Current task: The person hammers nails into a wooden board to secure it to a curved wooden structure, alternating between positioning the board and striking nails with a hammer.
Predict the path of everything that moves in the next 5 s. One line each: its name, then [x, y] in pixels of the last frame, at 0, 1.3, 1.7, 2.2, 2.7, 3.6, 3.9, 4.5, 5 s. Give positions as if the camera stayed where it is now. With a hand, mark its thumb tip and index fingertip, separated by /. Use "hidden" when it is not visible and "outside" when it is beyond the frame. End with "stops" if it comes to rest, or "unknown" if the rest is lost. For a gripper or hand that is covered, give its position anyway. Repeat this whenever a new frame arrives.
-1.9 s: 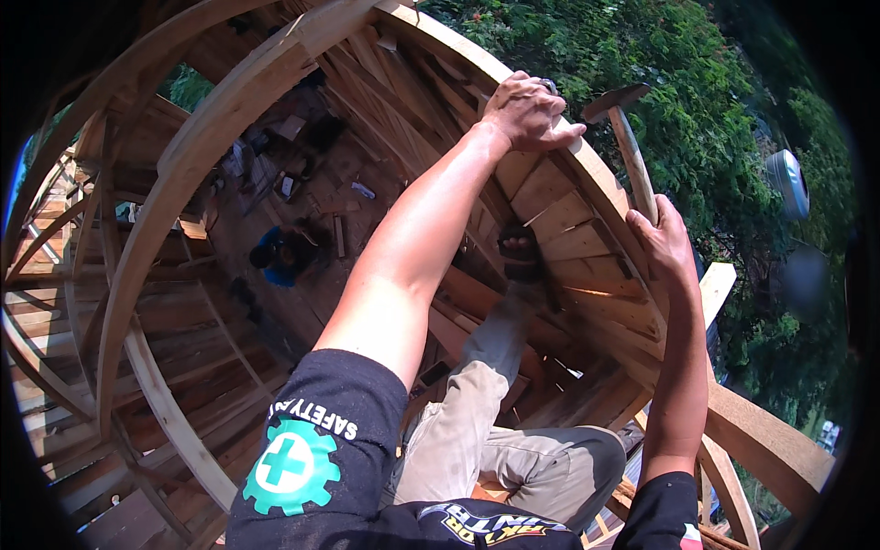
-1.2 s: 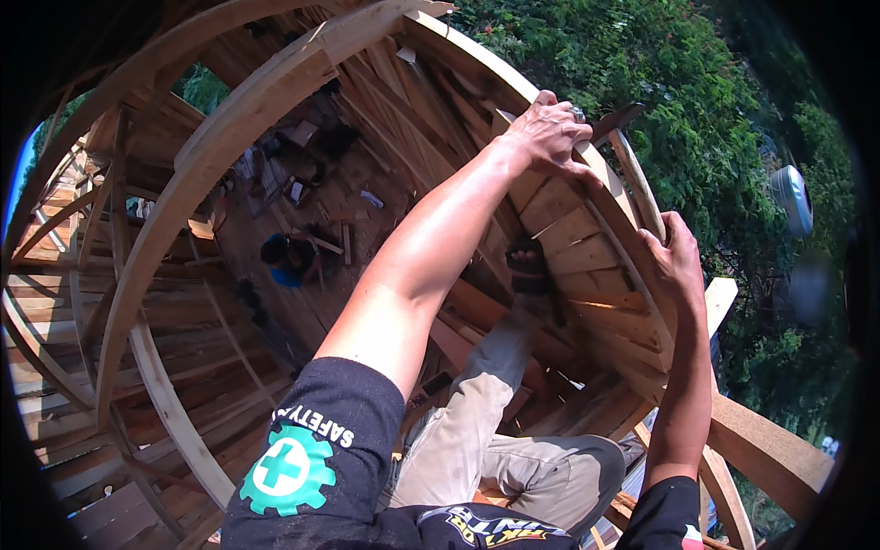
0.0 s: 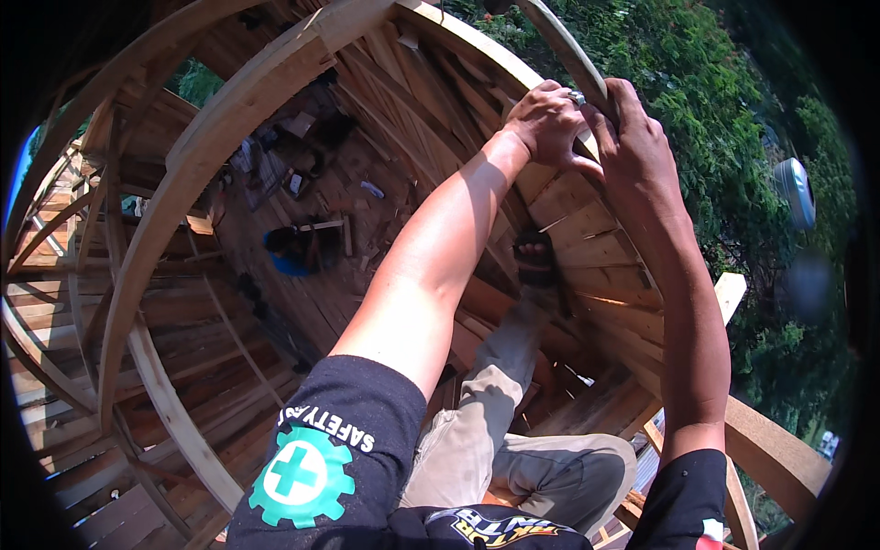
wooden-handled hammer: [568, 48] hidden hidden hidden hidden [509, 4] [500, 21] [507, 4] outside
left hand: [591, 166]/[581, 123] [587, 157]/[587, 129] [595, 177]/[581, 125] [599, 184]/[575, 130] [596, 179]/[581, 129] [595, 169]/[585, 125] [588, 149]/[575, 129] [590, 161]/[588, 122] [590, 152]/[590, 125]
right hand: [593, 109]/[605, 92] outside outside outside outside [538, 29]/outside [524, 1]/outside [518, 44]/[517, 10] [506, 52]/[499, 5]

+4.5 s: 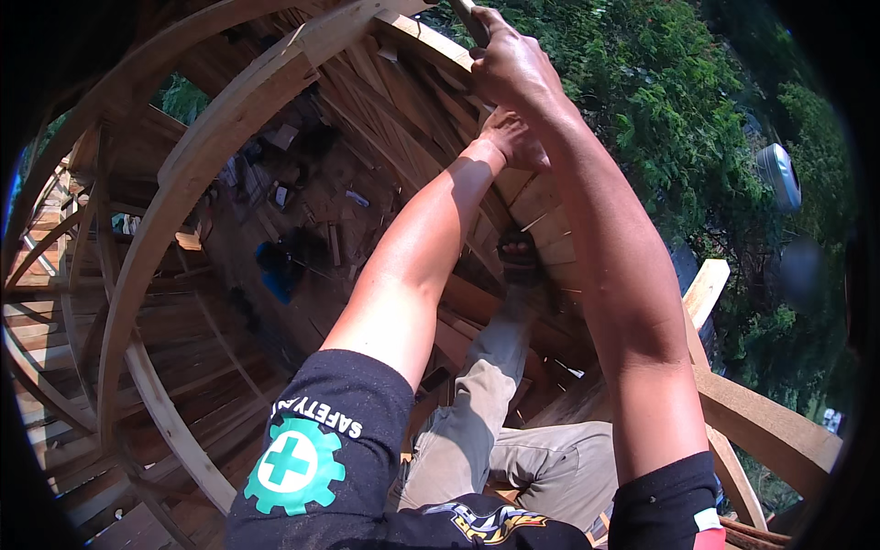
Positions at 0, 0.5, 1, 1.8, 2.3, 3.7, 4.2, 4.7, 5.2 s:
wooden-handled hammer: [467, 16] [430, 11] [463, 13] hidden hidden [505, 12] [461, 25] [454, 29] [447, 33]
left hand: [558, 159]/[554, 122] [557, 151]/[556, 124] [559, 153]/[548, 127] [569, 166]/[548, 137] [571, 154]/[554, 134] [572, 181]/[545, 133] [568, 180]/[560, 125] [567, 182]/[549, 131] [558, 156]/[560, 120]
right hand: [480, 54]/[478, 21] [469, 63]/[461, 19] [483, 49]/[474, 8] [472, 62]/[474, 18] [459, 49]/[471, 16] [503, 21]/[525, 24] [483, 51]/[508, 49] outside outside

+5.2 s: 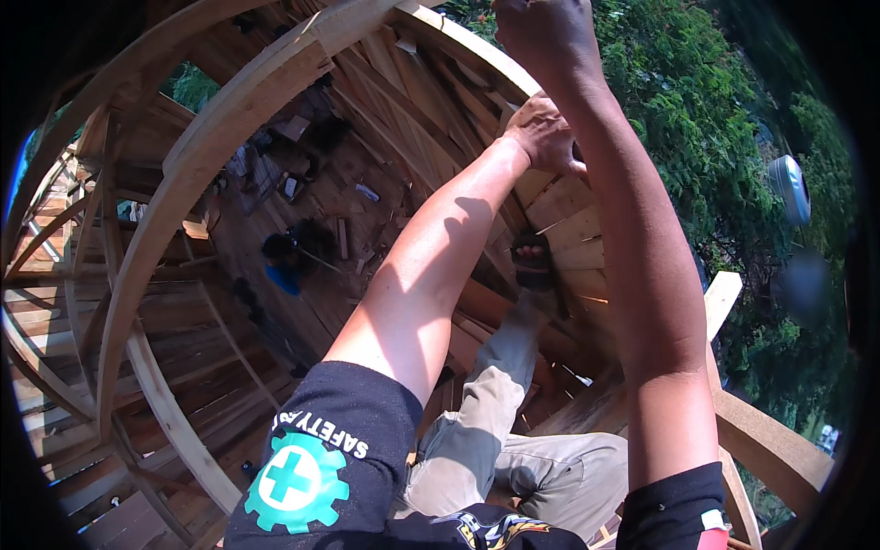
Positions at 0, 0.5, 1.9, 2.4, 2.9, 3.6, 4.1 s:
left hand: [584, 160]/[588, 124] [591, 172]/[572, 133] [591, 174]/[578, 136] [607, 183]/[592, 131] [597, 176]/[575, 129] [577, 170]/[564, 133] [591, 174]/[569, 125]
right hand: outside [474, 70]/[489, 71] [476, 12]/[497, 10] unknown

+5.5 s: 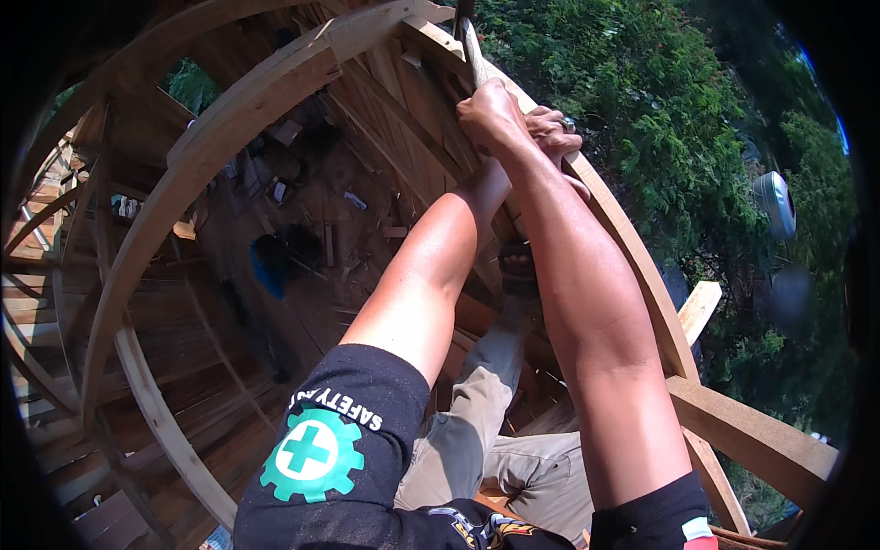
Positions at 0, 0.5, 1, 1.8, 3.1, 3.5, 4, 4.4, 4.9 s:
wooden-handled hammer: [473, 52] [480, 51] [480, 53] [617, 173] [617, 130] [462, 56] [503, 3] [459, 48] [484, 30]
left hand: [578, 192]/[556, 151] [568, 164]/[562, 146] [575, 170]/[565, 151] [570, 194]/[553, 148] [221, 154]/[202, 122] [222, 153]/[203, 120] [223, 152]/[203, 119] [221, 153]/[201, 121] [229, 151]/[209, 119]
right hand: [476, 90]/[491, 87] [484, 74]/[492, 79] [489, 83]/[505, 86] [609, 214]/[624, 213] [596, 180]/[606, 183] [465, 88]/[480, 106] outside/[500, 4] [453, 77]/[475, 95] [456, 60]/[470, 59]

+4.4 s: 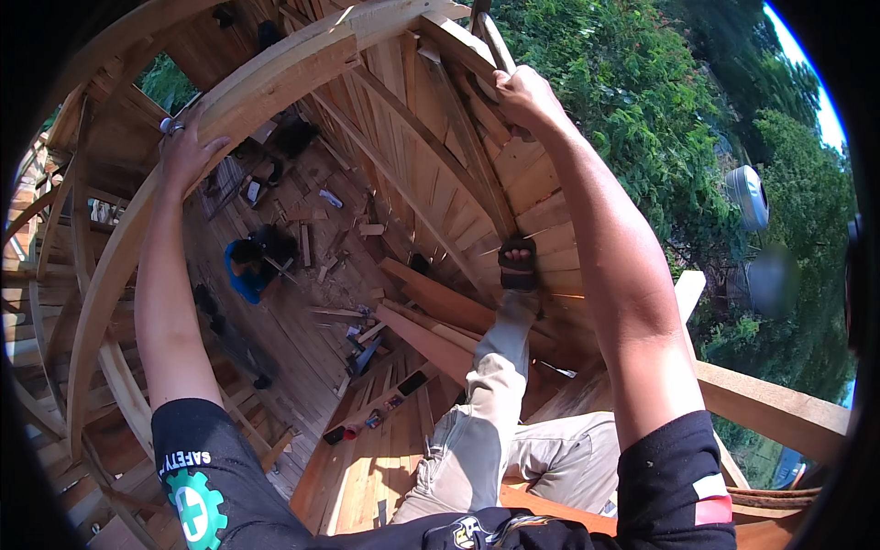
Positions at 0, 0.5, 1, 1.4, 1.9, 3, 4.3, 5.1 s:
wooden-handled hammer: [495, 44] [527, 31] [527, 43] [526, 52] [526, 63] [619, 214] [678, 240] [843, 303]
left hand: [219, 139]/[197, 103] [228, 136]/[207, 101] [224, 134]/[203, 100] [221, 137]/[200, 102] [222, 135]/[203, 100] [424, 371]/[403, 340] [556, 127]/[546, 106] [556, 125]/[546, 105]
right hand: [489, 73]/[505, 92] [498, 56]/[507, 57] unknown

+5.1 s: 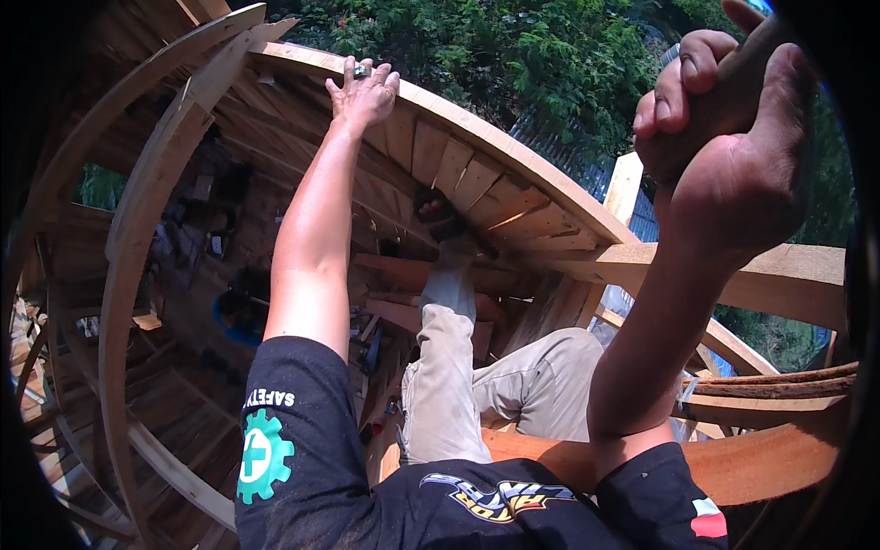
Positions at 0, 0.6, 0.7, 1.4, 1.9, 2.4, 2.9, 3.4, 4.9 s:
wooden-handled hammer: [743, 71] [745, 81] [620, 93] [498, 193] [517, 205] [536, 177] [778, 178] [679, 67] [519, 179]
right hand: [771, 53]/[717, 9] [733, 86]/[675, 49] [557, 151]/[554, 148] [489, 224]/[489, 234] [497, 243]/[504, 248] [505, 218]/[505, 228] [798, 191]/[707, 126] [679, 93]/[610, 108] [538, 188]/[510, 209]

